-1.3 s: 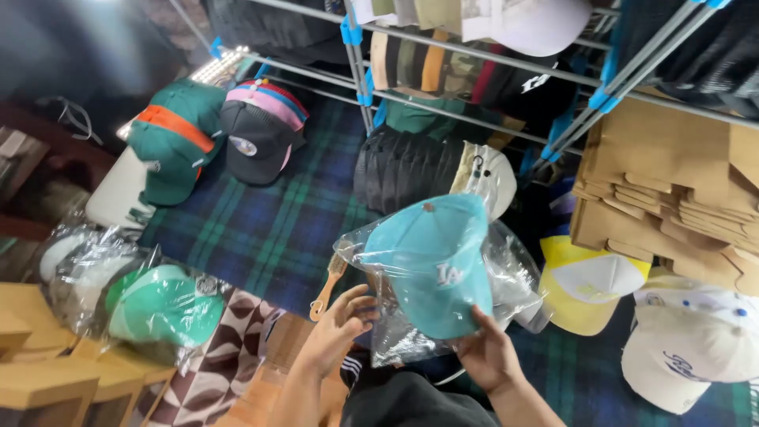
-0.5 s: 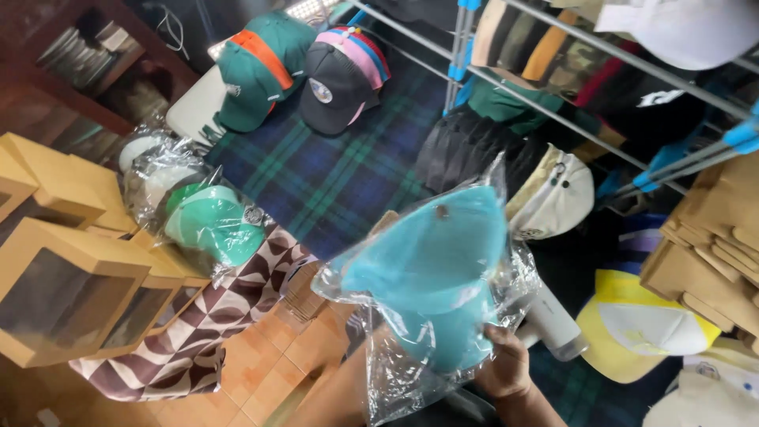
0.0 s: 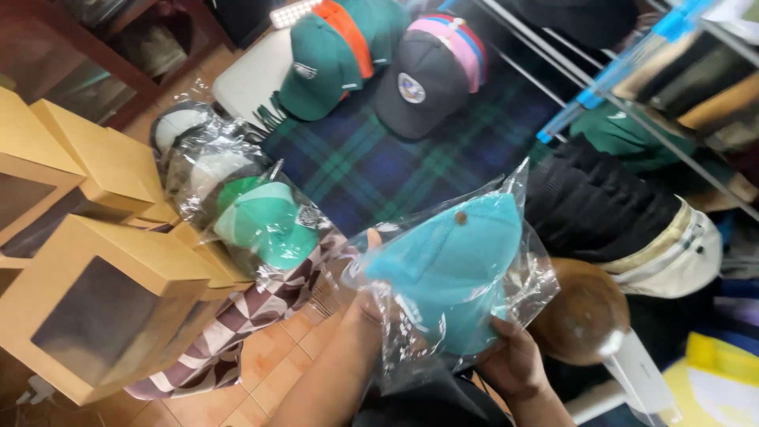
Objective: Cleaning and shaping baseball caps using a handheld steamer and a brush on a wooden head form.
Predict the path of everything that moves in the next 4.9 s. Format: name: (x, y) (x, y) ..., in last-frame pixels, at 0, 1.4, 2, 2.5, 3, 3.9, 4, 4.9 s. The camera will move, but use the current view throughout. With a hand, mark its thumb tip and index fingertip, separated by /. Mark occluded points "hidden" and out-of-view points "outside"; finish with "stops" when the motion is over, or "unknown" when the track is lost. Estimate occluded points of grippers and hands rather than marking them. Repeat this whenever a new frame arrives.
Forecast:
turquoise LA cap in plastic bag: (453, 273) (528, 124) (503, 125) (499, 131) stops
black mesh cap with round logo: (421, 85) (421, 85) (421, 85) (421, 85) (421, 85) (421, 85) (421, 85) (539, 290)
left hand: (361, 239)/(413, 266) (437, 121)/(435, 108) (435, 138)/(435, 123) (484, 192)/(502, 174) (535, 251)/(543, 228) (447, 187)/(448, 177) (408, 165)/(400, 155) (485, 219)/(493, 222)
right hand: (495, 319)/(477, 294) (498, 174)/(512, 172) (490, 164)/(484, 169) (474, 279)/(464, 270) (633, 338)/(628, 322) (528, 248)/(522, 240) (496, 225)/(491, 216) (561, 299)/(568, 288)

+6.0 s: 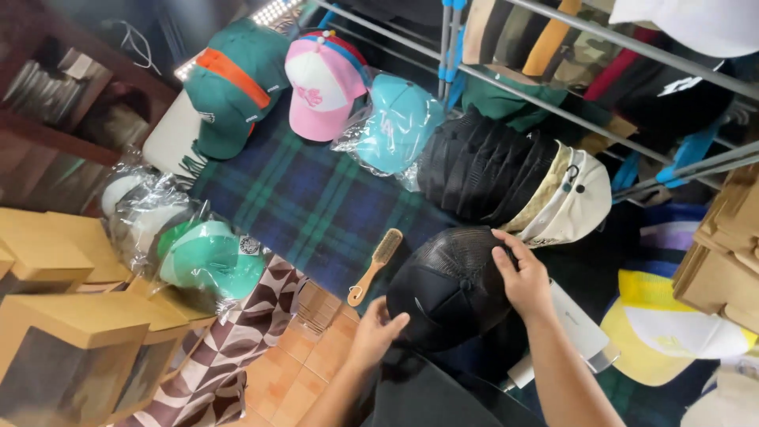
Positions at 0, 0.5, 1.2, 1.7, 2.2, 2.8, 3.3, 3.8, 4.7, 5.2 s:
mint green cap in plastic bag: (213, 259) (213, 259) (213, 259) (219, 264) (227, 285) (317, 210) (355, 179) (376, 183) (380, 184) (391, 176)
left hand: (406, 315)/(394, 299) (416, 281)/(409, 251) (294, 281)/(299, 272) (232, 300)/(233, 310) (259, 304)/(264, 304) (266, 235)/(271, 235) (261, 189)/(302, 168) (330, 192)/(340, 186) (352, 218)/(348, 218) (262, 261)/(267, 262)
right hand: (497, 250)/(494, 233) (508, 261)/(504, 239) (392, 260)/(386, 253) (207, 246)/(203, 237) (196, 278)/(206, 265) (321, 192)/(323, 180) (385, 142)/(380, 135) (385, 145)/(389, 119) (402, 150)/(403, 133) (412, 138)/(412, 132)

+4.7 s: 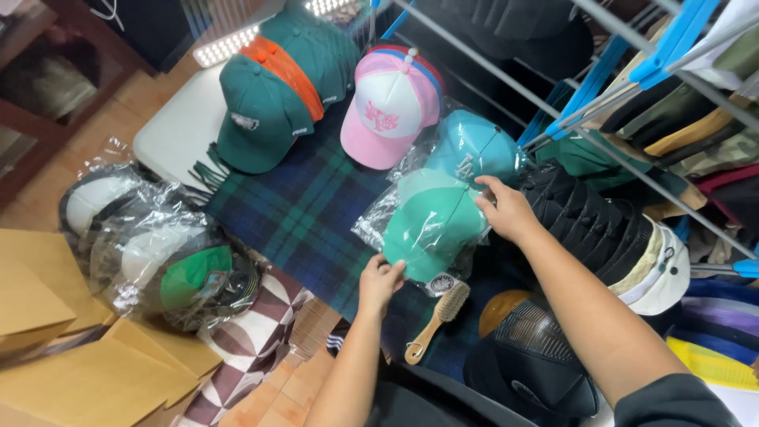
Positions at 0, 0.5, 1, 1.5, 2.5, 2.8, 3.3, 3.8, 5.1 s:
mint green cap in plastic bag: (429, 223) (440, 217) (439, 203) stops
green and black cap in plastic bag: (204, 279) (204, 279) (204, 279) (210, 284) (386, 273) (396, 273) (394, 275) (388, 274) (332, 262)
left hand: (403, 261)/(390, 256) (289, 300)/(288, 299) (246, 314)/(238, 320) (227, 316)/(232, 322) (353, 295)/(335, 283) (361, 297)/(340, 285) (353, 314)/(346, 308) (353, 312)/(344, 307) (305, 299)/(305, 283)
right hand: (478, 199)/(477, 179) (484, 185)/(483, 178) (208, 277)/(185, 259) (198, 263)/(183, 243) (426, 258)/(438, 224) (450, 252)/(450, 227) (534, 338)/(534, 311) outside/(527, 408) (435, 323)/(431, 303)

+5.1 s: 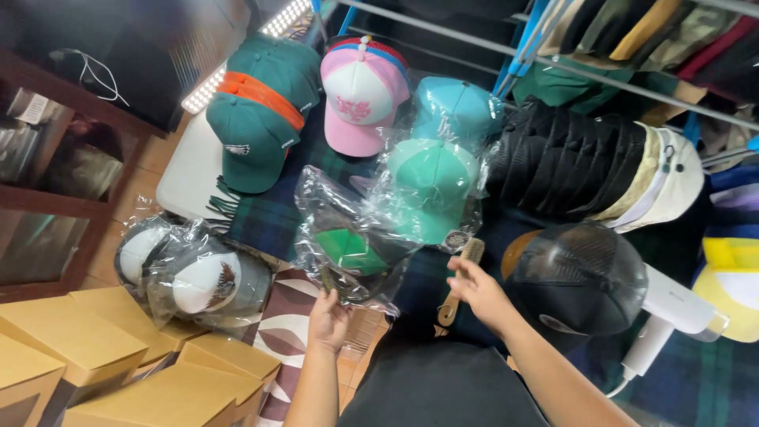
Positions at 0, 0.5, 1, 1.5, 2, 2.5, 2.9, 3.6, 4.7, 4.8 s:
green and black cap in plastic bag: (352, 251) (377, 270) (411, 240) (404, 242) stops
wooden brush: (460, 281) (460, 281) (460, 281) (460, 281) (460, 281) (465, 269) (494, 267) (646, 312) (664, 273) (648, 271)
white handheld steamer: (676, 311) (676, 311) (676, 311) (676, 311) (656, 303) (653, 303) (674, 316) stops
left hand: (336, 290)/(334, 277) (362, 310)/(359, 291) (387, 285)/(385, 284) (483, 279)/(477, 276) (523, 320)/(492, 275) (460, 304)/(469, 272) (501, 287)/(500, 251) (592, 272)/(616, 255) (549, 244)/(558, 230) (546, 243)/(559, 231)
right hand: (453, 280)/(447, 264) (439, 246)/(446, 230) (476, 281)/(470, 267) (648, 311)/(650, 296) (626, 351)/(637, 345) (624, 343)/(638, 321) (672, 365)/(689, 344) (633, 341)/(644, 317) (664, 297)/(656, 284) (658, 297)/(650, 300)

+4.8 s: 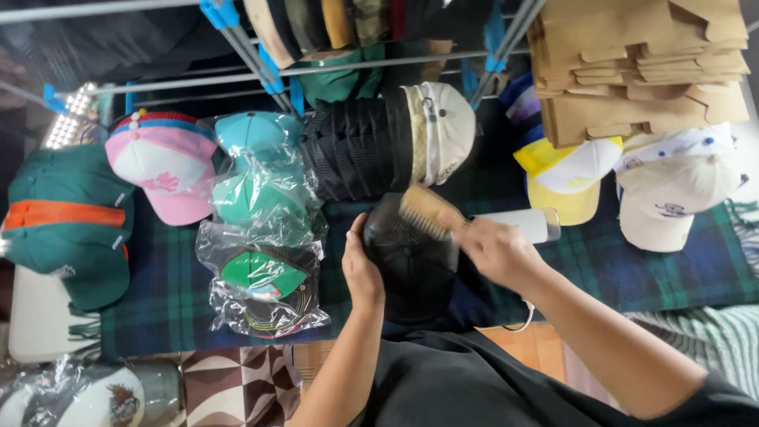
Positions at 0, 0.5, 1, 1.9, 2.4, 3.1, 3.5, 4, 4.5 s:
wooden brush: (439, 217) (392, 190) (350, 263) (482, 274) (458, 206) (429, 277) (407, 261) (475, 268) (473, 271)
left hand: (349, 234)/(365, 215) (333, 254)/(344, 226) (315, 285)/(333, 260) (376, 278)/(374, 268) (380, 284)/(378, 279) (374, 288)/(373, 274) (372, 288)/(369, 281) (374, 285)/(371, 282) (412, 302)/(403, 317)
right hand: (463, 233)/(463, 237) (421, 198)/(402, 190) (373, 250)/(377, 246) (497, 299)/(496, 275) (476, 236)/(464, 204) (459, 283)/(450, 285) (445, 267)/(430, 277) (469, 291)/(485, 265) (467, 287)/(480, 268)

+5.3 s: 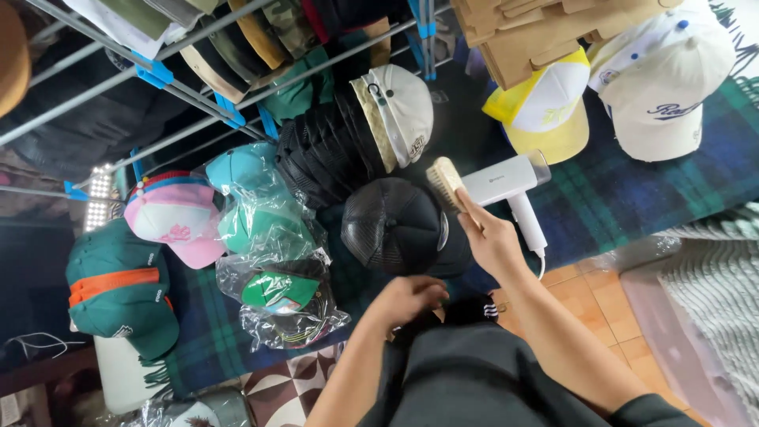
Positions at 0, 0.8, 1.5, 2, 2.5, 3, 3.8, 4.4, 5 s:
black mesh cap with round logo: (403, 228) (413, 229) (413, 229) (413, 229) (413, 229) (413, 229) (413, 229) (421, 229) (436, 223)
wooden brush: (453, 192) (427, 174) (450, 251) (419, 240) (429, 307) (460, 263) (490, 249) (451, 189) (371, 258)
left hand: (442, 287)/(444, 286) (401, 210)/(391, 181) (398, 208)/(388, 181) (392, 208)/(387, 183) (394, 212)/(388, 186) (398, 212)/(389, 185) (389, 206)/(381, 184) (450, 280)/(450, 285) (416, 283)/(417, 287)
right hand: (461, 217)/(457, 192) (434, 193)/(429, 174) (442, 271)/(461, 248) (408, 274)/(422, 250) (425, 338)/(433, 313) (448, 294)/(462, 263) (506, 283)/(498, 248) (476, 203)/(463, 188) (399, 260)/(390, 255)

